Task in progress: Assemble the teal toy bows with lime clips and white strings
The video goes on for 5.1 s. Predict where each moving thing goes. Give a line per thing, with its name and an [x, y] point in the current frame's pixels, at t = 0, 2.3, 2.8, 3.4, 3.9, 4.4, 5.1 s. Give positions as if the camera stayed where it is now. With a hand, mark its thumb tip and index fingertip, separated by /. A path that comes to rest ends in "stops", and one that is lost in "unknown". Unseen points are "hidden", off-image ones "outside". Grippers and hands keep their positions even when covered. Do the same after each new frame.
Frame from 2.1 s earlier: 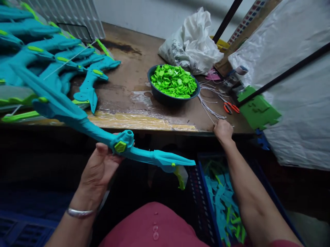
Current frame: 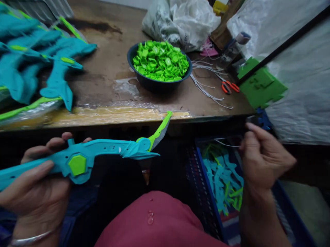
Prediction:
teal toy bow with lime tips: [76, 162] [110, 180] [143, 178] [143, 188] [119, 219] [126, 214] [129, 207]
white string: [227, 144] [173, 154] [172, 158] [169, 170] [115, 206] [113, 204] [122, 199]
left hand: [52, 160]/[40, 151] [98, 176]/[97, 161] [50, 190]/[77, 170] outside/[48, 181] outside/[47, 225] [1, 232]/[49, 224] [27, 200]/[61, 196]
right hand: [248, 131]/[247, 120] [178, 151]/[177, 154] unknown

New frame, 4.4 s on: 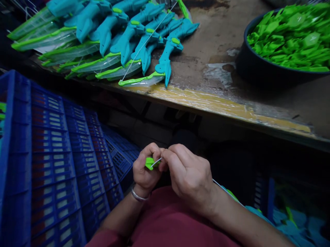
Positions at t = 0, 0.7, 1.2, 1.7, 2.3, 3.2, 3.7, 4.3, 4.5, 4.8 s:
white string: [219, 185] [236, 188] [269, 196] [247, 184] [245, 182] [239, 178] stops
left hand: [143, 152]/[156, 164] [151, 141]/[163, 149] [161, 142]/[168, 142] [169, 149]/[171, 155] [172, 151]/[172, 156] [173, 148]/[174, 156] [174, 149]/[172, 150] [174, 152]/[174, 155] stops
right hand: [168, 159]/[162, 161] [163, 158]/[157, 150] [178, 140]/[173, 146] [178, 153]/[174, 157] [175, 151]/[174, 158] [181, 151]/[174, 156] [178, 147]/[174, 152] [174, 145]/[174, 150] [179, 149]/[177, 150] [181, 151]/[178, 153]

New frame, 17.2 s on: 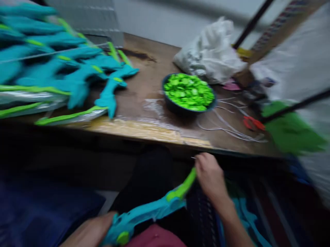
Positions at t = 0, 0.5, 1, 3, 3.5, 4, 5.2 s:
teal toy bow with lime tips: hidden [145, 223] [144, 217] hidden hidden hidden outside
white string: [194, 158] hidden hidden outside outside [35, 224] [137, 202]

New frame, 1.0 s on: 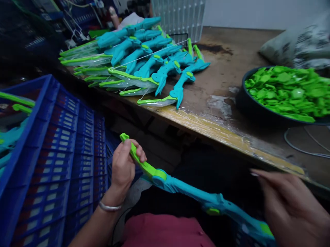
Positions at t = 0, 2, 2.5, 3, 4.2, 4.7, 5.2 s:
teal toy bow with lime tips: [214, 204] hidden hidden hidden [200, 211] [195, 204] [197, 204]
white string: hidden [144, 184] [155, 173] [185, 163] [233, 188] [226, 181] [222, 176]

